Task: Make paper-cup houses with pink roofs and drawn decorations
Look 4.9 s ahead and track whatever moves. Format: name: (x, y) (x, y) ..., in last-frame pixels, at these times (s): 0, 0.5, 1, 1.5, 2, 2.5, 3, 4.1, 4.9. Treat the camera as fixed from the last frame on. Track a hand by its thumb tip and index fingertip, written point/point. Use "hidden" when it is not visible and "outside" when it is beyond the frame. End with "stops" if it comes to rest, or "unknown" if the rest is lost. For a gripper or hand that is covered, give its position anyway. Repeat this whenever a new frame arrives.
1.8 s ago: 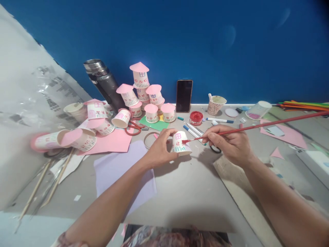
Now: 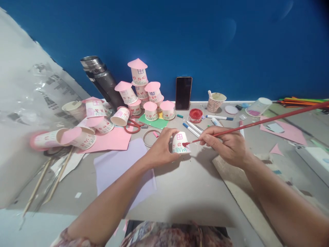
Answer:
white paper cup with drawn decorations: (180, 143) (181, 143) (181, 143) (181, 144) (181, 143) (182, 143) (182, 142) (183, 134) (176, 132)
long red paintbrush: (254, 123) (256, 124) (257, 126) (259, 125) (262, 122) (267, 122) (270, 124) (234, 132) (234, 114)
left hand: (184, 156)/(182, 134) (182, 156)/(182, 134) (180, 156)/(182, 134) (182, 156)/(182, 134) (185, 156)/(182, 135) (185, 156)/(182, 134) (180, 154)/(182, 133) (181, 148)/(177, 121) (175, 140)/(171, 123)
right hand: (204, 135)/(202, 145) (205, 135)/(202, 143) (205, 136)/(202, 145) (207, 134)/(204, 143) (207, 133)/(204, 143) (206, 134)/(202, 143) (216, 123)/(209, 130) (214, 117)/(206, 115) (217, 112)/(214, 120)

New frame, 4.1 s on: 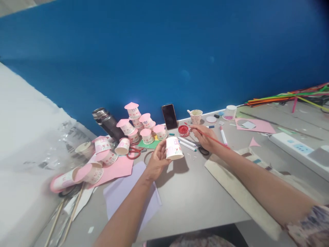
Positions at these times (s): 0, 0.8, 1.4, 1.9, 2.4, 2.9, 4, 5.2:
long red paintbrush: (211, 137) (196, 121) (196, 122) (198, 121) stops
left hand: (173, 160)/(168, 139) (168, 155)/(165, 142) (169, 156)/(167, 142) stops
right hand: (193, 129)/(188, 129) (192, 126)/(193, 132) (189, 136)/(188, 140) (188, 137)/(187, 140) (188, 136)/(187, 140) (187, 134)/(188, 140) (190, 130)/(190, 137) (188, 133)/(188, 139)

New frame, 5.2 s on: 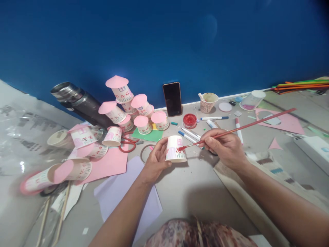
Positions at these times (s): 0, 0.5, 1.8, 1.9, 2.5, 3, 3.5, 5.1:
white paper cup with drawn decorations: (176, 149) (175, 149) (165, 141) (163, 141) (154, 143) (132, 127) (38, 160) hidden
long red paintbrush: (238, 129) (238, 126) (192, 89) stops
lavender paper sheet: (127, 200) (127, 200) (127, 200) (127, 200) (127, 200) (127, 200) (133, 191) (130, 184)
left hand: (174, 163)/(169, 138) (174, 164)/(169, 138) (161, 157)/(157, 133) (159, 157)/(157, 133) (142, 152)/(157, 133) (110, 141)/(146, 116) (27, 164)/(95, 110) unknown
right hand: (204, 136)/(202, 142) (209, 132)/(206, 137) (195, 105)/(197, 101) (199, 114)/(199, 112) (194, 153)/(192, 156) (195, 154)/(193, 157) (160, 202)/(156, 189) (229, 123)/(227, 128)

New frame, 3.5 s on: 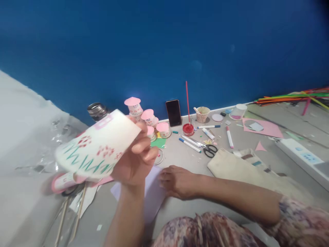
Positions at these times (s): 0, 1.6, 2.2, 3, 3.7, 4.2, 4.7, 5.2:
white paper cup with drawn decorations: (98, 148) hidden (177, 164) (185, 167) (176, 158) stops
white marker with teal tip: (190, 145) (190, 145) (190, 145) (190, 145) (191, 145) (191, 145) (188, 168) (203, 190)
blue marker cap: (181, 139) (181, 139) (181, 139) (181, 139) (182, 139) (182, 143) (175, 168) (183, 190)
right hand: (165, 197)/(161, 187) (220, 130)/(219, 134) (210, 126)/(209, 127) (197, 140)/(199, 142) (196, 147)/(194, 146) (194, 148)/(192, 148) (194, 168)/(189, 167) (199, 194)/(194, 192)

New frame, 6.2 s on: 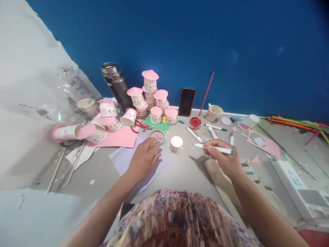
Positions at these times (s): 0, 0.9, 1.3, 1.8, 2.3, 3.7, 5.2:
white marker with teal tip: (214, 148) (208, 138) (207, 144) (210, 144) (209, 145) (207, 146) (204, 147)
left hand: (159, 153)/(163, 144) (170, 147)/(174, 128) (172, 148)/(175, 130) (177, 149)/(177, 130) (178, 151)/(178, 131) (176, 155)/(179, 134) (175, 156)/(180, 136)
right hand: (206, 146)/(204, 149) (202, 136)/(201, 139) (199, 144)/(198, 144) (202, 144)/(201, 143) (200, 145)/(199, 145) (199, 145)/(197, 148) (197, 146)/(195, 150)

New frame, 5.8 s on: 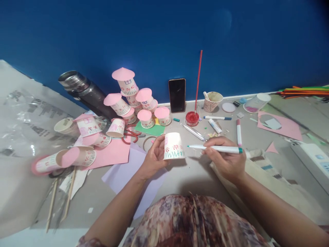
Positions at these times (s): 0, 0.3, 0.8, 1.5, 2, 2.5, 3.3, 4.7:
white paper cup with drawn decorations: (174, 146) (175, 148) (176, 149) (176, 149) (176, 150) (181, 152) (177, 151) (178, 153)
white marker with teal tip: (215, 148) (213, 152) (212, 152) (211, 151) (195, 144) (192, 145) (205, 151) (203, 154)
left hand: (174, 162)/(168, 136) (177, 165)/(171, 138) (178, 165)/(173, 139) (177, 165)/(173, 139) (179, 169)/(177, 139) (180, 170)/(173, 135) (176, 163)/(172, 138) (175, 163)/(174, 139)
right hand: (205, 148)/(204, 148) (203, 152)/(202, 151) (202, 152)/(202, 153) (202, 151)/(201, 152) (183, 168)/(188, 136) (185, 165)/(184, 139) (200, 154)/(193, 151) (198, 153)/(194, 155)

